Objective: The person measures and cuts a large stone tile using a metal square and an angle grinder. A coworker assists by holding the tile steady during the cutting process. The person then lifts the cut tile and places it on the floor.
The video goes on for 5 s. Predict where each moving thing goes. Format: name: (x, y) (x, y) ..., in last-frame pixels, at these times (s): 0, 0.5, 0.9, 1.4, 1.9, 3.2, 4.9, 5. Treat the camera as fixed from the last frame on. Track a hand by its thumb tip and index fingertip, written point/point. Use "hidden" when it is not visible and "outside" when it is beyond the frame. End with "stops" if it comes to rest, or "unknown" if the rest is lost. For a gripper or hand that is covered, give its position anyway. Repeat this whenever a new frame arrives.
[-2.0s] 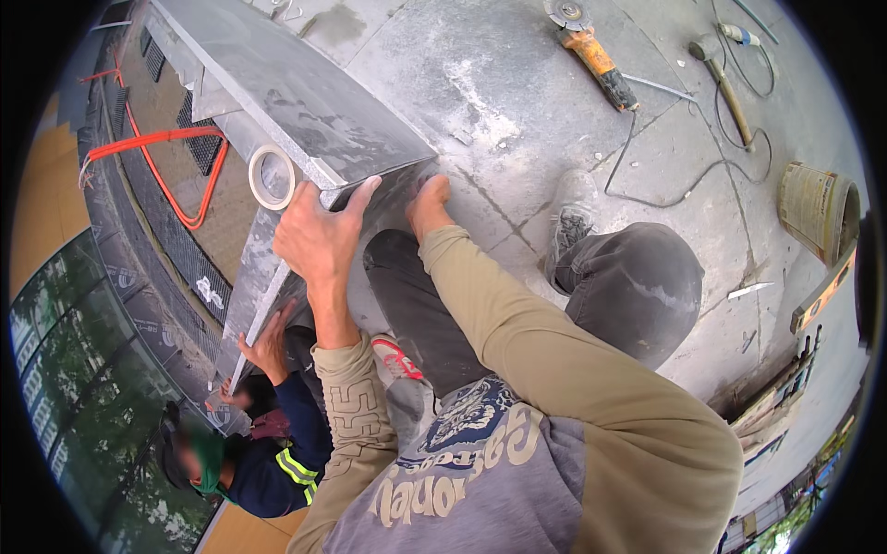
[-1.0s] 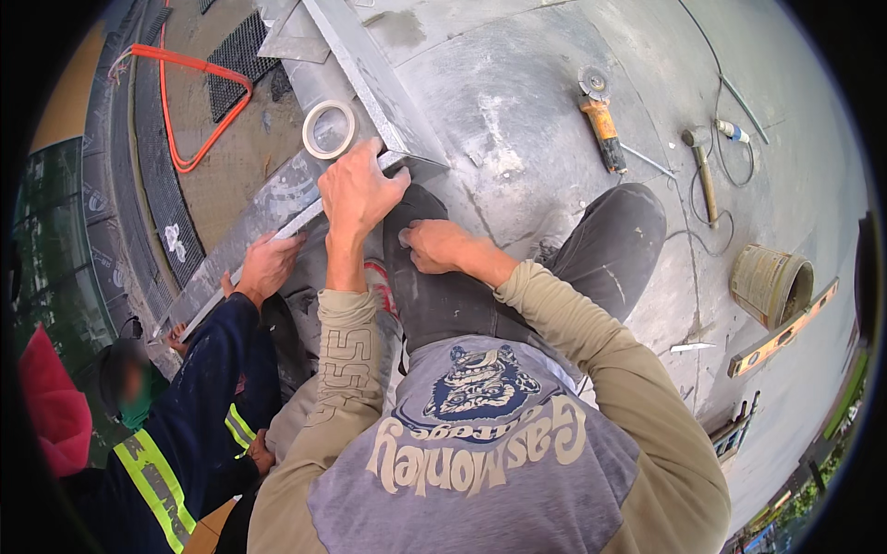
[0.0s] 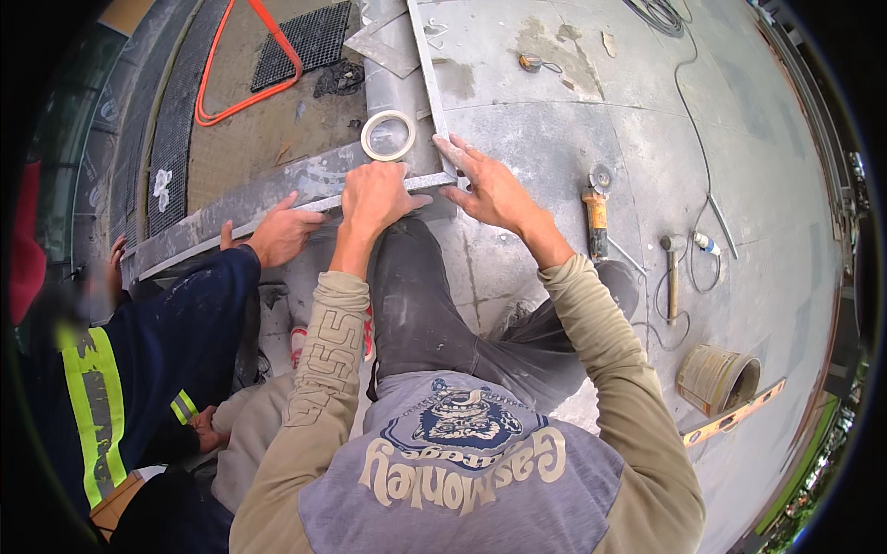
L-shaped metal square: (374, 44) (367, 42) (378, 36) (328, 57) (535, 65) (456, 209) (453, 215) (453, 215)
large dark gray stone tile: (313, 211) (291, 226) (307, 212) (270, 235) (301, 218) (308, 215) (312, 209) (312, 209)
right hand: (452, 190)/(439, 137) (384, 71)/(388, 59) (394, 48)/(394, 41) (355, 60)/(372, 51) (528, 87)/(532, 85) (451, 208)/(446, 202) (460, 185)/(452, 183) (460, 186)/(452, 183)

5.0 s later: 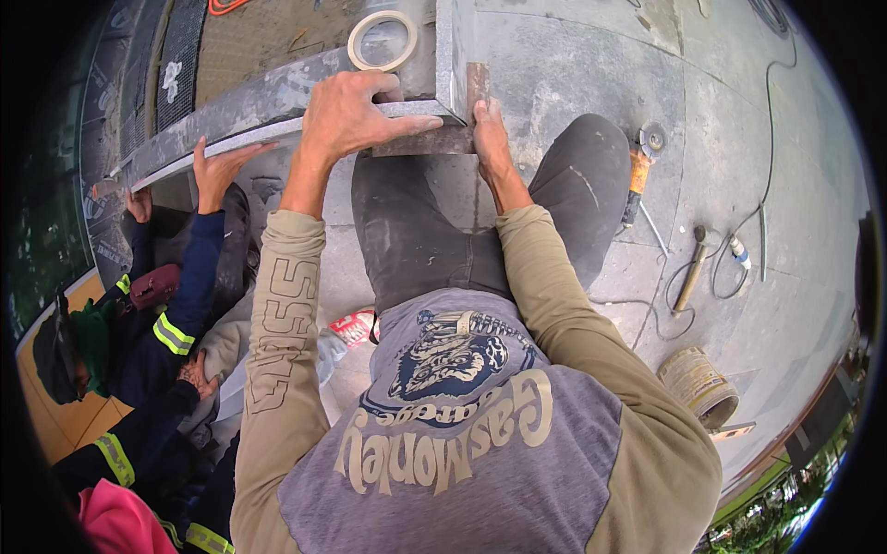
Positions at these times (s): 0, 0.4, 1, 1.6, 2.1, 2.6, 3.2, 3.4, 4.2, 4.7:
orange angle grinder: (639, 170) (639, 170) (639, 170) (639, 170) (639, 170) (653, 157) (649, 166) (638, 163) (718, 394) (662, 334)
L-shaped metal square: (466, 134) (464, 133) (480, 145) (623, 88) (566, 115) (579, 135) stops
large dark gray stone tile: (277, 134) (276, 135) (274, 135) (278, 135) (267, 144) (278, 128) (280, 128) (264, 149) (272, 153) (282, 150)
left hand: (430, 123)/(387, 105) (425, 120)/(383, 109) (424, 115)/(384, 106) (418, 123)/(390, 99) (408, 122)/(384, 104) (417, 114)/(390, 96) (406, 119)/(390, 100) (404, 126)/(382, 107) (435, 120)/(410, 97) (398, 112)/(393, 83)
right hand: (480, 102)/(475, 96) (478, 101)/(473, 93) (498, 108)/(497, 108) (634, 65)/(628, 68) (600, 125)/(594, 123) (620, 149)/(622, 146) (620, 184)/(644, 179) (618, 177)/(631, 181) (663, 293)/(672, 293) (632, 276)/(641, 274)

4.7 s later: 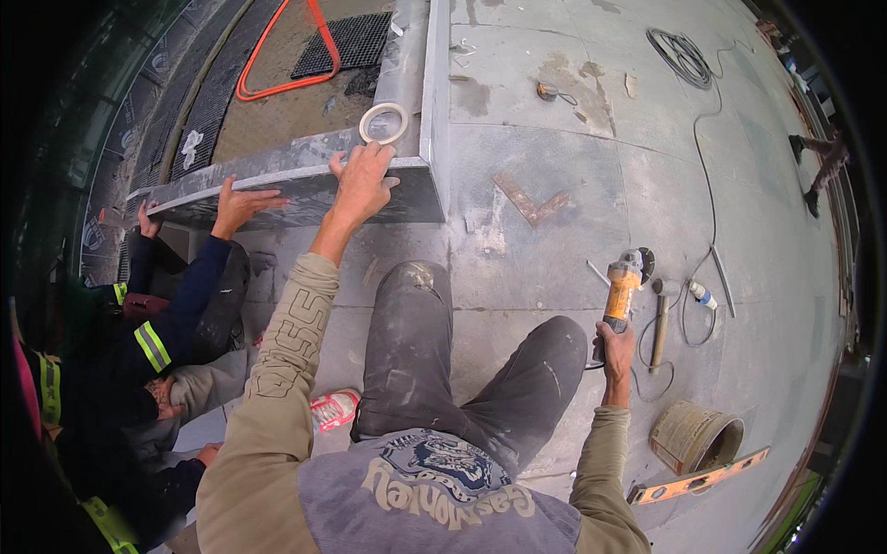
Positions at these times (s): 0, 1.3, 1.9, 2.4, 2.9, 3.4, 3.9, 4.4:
orange angle grinder: (622, 294) (550, 273) (566, 265) (578, 257) (558, 274) (597, 236) (542, 260) (446, 218)
large dark gray stone tile: (298, 197) (300, 218) stops
left hand: (391, 182)/(390, 157) (403, 194)/(360, 167) (529, 300)/(533, 302) (532, 300)/(531, 282) (532, 303)/(526, 298) (493, 290)/(487, 284) (500, 201)/(481, 201) (379, 142)/(398, 146)
right hand: (599, 323)/(607, 322) (510, 275)/(520, 264) (517, 254)/(524, 255) (524, 237)/(530, 237) (530, 259)/(535, 258) (570, 231)/(568, 231) (501, 264)/(511, 245) (435, 251)/(450, 210)

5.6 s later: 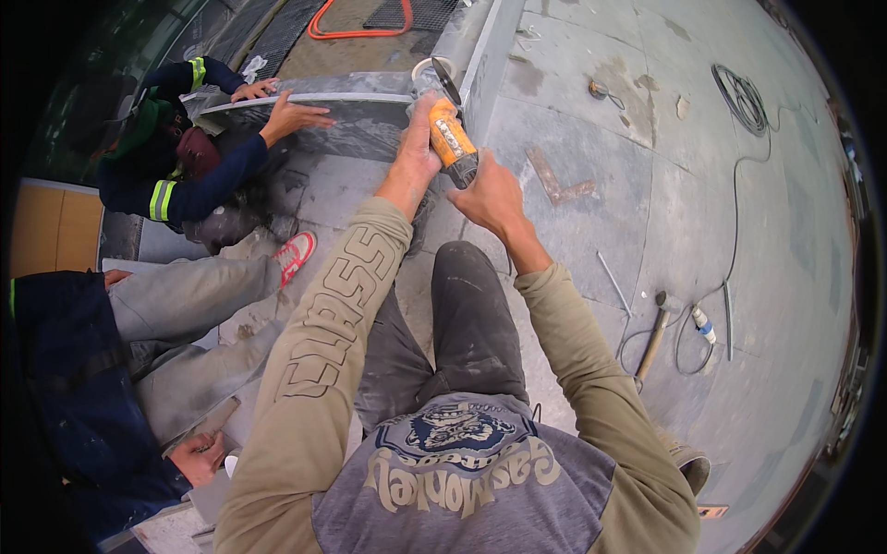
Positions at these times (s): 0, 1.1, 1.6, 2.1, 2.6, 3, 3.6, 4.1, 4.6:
left hand: (428, 92)/(444, 102) (438, 99)/(447, 105) (439, 100)/(445, 106) (442, 102)/(447, 106) (444, 104)/(449, 108) (440, 100)/(444, 106) (443, 107)/(448, 112) (470, 126)/(464, 128) (477, 138)/(471, 138)

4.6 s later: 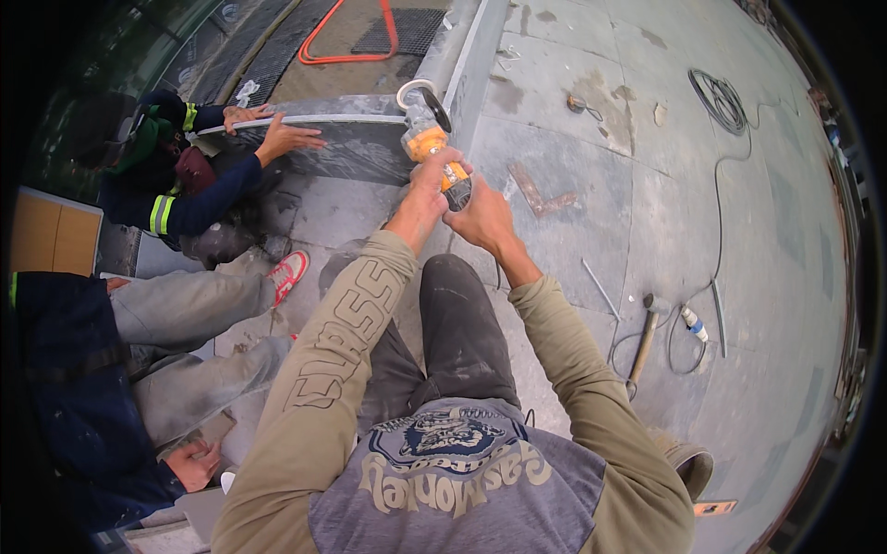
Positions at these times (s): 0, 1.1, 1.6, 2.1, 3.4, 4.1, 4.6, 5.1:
orange angle grinder: (439, 158) (439, 156) (533, 153) (552, 246) (501, 60) (456, 134) (561, 178) (566, 202)
left hand: (459, 153)/(454, 154) (457, 151)/(452, 149) (542, 171)/(533, 159) (444, 141)/(425, 122) (395, 144)/(402, 135) (474, 110)/(468, 124) (552, 152)/(551, 160) (549, 212)/(543, 204)
right hand: (449, 211)/(471, 190) (452, 216)/(471, 194) (509, 223)/(527, 205) (526, 289)/(538, 282) (481, 101)/(498, 93) (536, 142)/(506, 119) (628, 148)/(560, 142) (600, 147)/(554, 162)

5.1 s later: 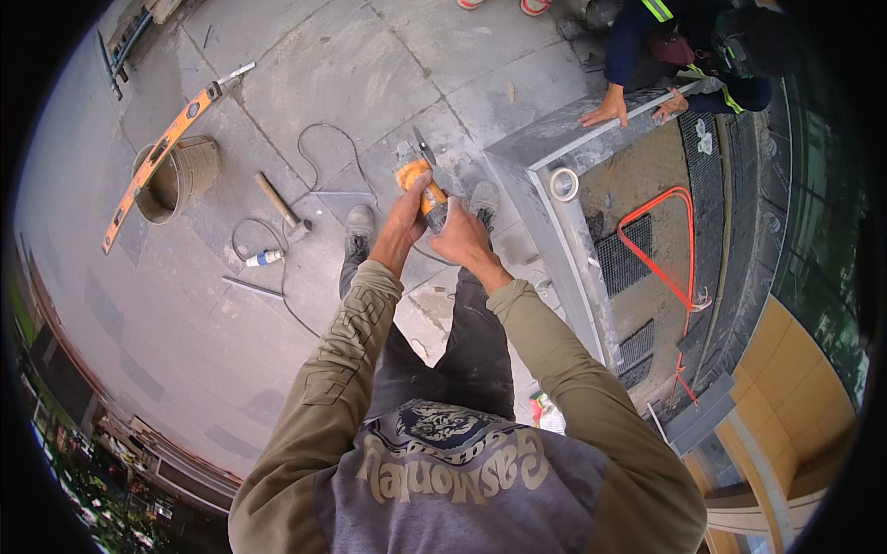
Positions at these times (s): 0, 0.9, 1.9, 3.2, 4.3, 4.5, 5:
orange angle grinder: (423, 190) (468, 172) (478, 168) stops
left hand: (425, 174)/(432, 180) (482, 240)/(484, 248) (471, 160)/(480, 158) stops
right hand: (436, 237)/(450, 204) (492, 194)/(492, 173) (492, 189)/(494, 162) stops

